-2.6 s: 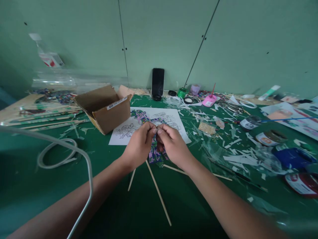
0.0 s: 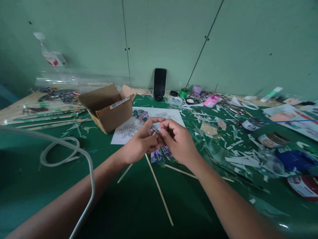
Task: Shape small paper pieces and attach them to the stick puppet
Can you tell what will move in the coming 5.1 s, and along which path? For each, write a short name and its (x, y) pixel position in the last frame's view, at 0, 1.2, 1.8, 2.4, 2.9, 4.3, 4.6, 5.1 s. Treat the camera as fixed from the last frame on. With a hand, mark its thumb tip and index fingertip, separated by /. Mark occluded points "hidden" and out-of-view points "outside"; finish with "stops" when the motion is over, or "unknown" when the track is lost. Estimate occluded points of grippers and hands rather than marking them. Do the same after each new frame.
purple and green stick puppet: (158, 149) (158, 149) (158, 149) (158, 149) (158, 149) (159, 141) (156, 142) (152, 147)
left hand: (162, 141)/(166, 122) (157, 129)/(157, 128) (156, 127)/(156, 128) (157, 126)/(157, 129) (158, 127)/(159, 130) (157, 127)/(162, 117) (165, 126)/(170, 121) (166, 121)/(169, 119)
right hand: (160, 129)/(160, 132) (161, 127)/(160, 127) (156, 129)/(157, 130) (158, 128)/(159, 132) (161, 128)/(160, 133) (189, 117)/(189, 119) (180, 129)/(182, 132) (179, 120)/(180, 126)

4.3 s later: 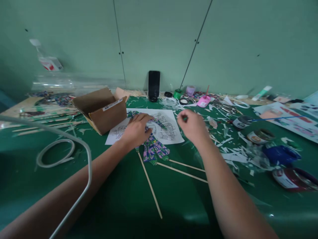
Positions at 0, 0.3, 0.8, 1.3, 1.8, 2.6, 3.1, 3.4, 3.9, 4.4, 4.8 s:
purple and green stick puppet: (151, 141) (149, 142) (143, 147) stops
left hand: (150, 128)/(155, 119) (158, 127)/(163, 122) (158, 122)/(161, 120) (160, 125)/(165, 128) (159, 123)/(166, 118) (163, 121)/(164, 121) (163, 120)/(167, 122) (167, 120)/(166, 123) (165, 119)/(165, 122) (164, 119)/(166, 121) (163, 120)/(164, 123)
right hand: (180, 118)/(179, 120) (172, 129)/(174, 132) (170, 121)/(171, 126) (168, 121)/(169, 128) (168, 120)/(168, 124) (167, 119)/(167, 124) (165, 118)/(166, 120) (165, 118)/(166, 120) (166, 118)/(165, 119) (166, 117)/(165, 118) (166, 119)/(164, 121)

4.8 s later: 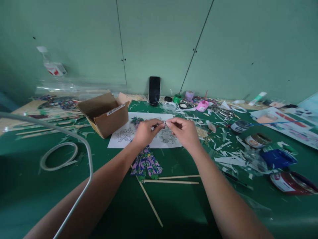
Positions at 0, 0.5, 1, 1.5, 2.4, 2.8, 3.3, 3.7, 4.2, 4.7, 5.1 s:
left hand: (164, 124)/(165, 127) (167, 126)/(167, 128) (165, 126)/(165, 126) (165, 125)/(165, 126) (166, 124)/(167, 121) (167, 125)/(166, 125) (165, 124)/(166, 125) (165, 124)/(166, 124) (165, 125)/(168, 123) (165, 126)/(166, 120) (165, 126)/(167, 121)

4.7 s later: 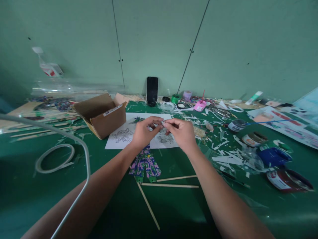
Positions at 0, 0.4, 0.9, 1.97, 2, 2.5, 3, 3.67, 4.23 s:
purple and green stick puppet: (146, 151) (146, 151) (146, 151) (146, 151) (146, 151) (145, 147) (149, 155) (155, 124) hidden
left hand: (162, 126)/(163, 120) (163, 126)/(164, 121) (163, 126)/(163, 122) (156, 118)/(160, 120) (154, 116)/(159, 119) (148, 132)/(144, 117) (145, 127)/(140, 116) (160, 109)/(155, 115) unknown
right hand: (164, 123)/(162, 125) (164, 124)/(162, 125) (165, 123)/(163, 125) (175, 116)/(171, 116) (177, 115)/(173, 115) (159, 140)/(162, 141) (157, 143)/(159, 140) (164, 120)/(165, 124) (41, 145)/(86, 136)

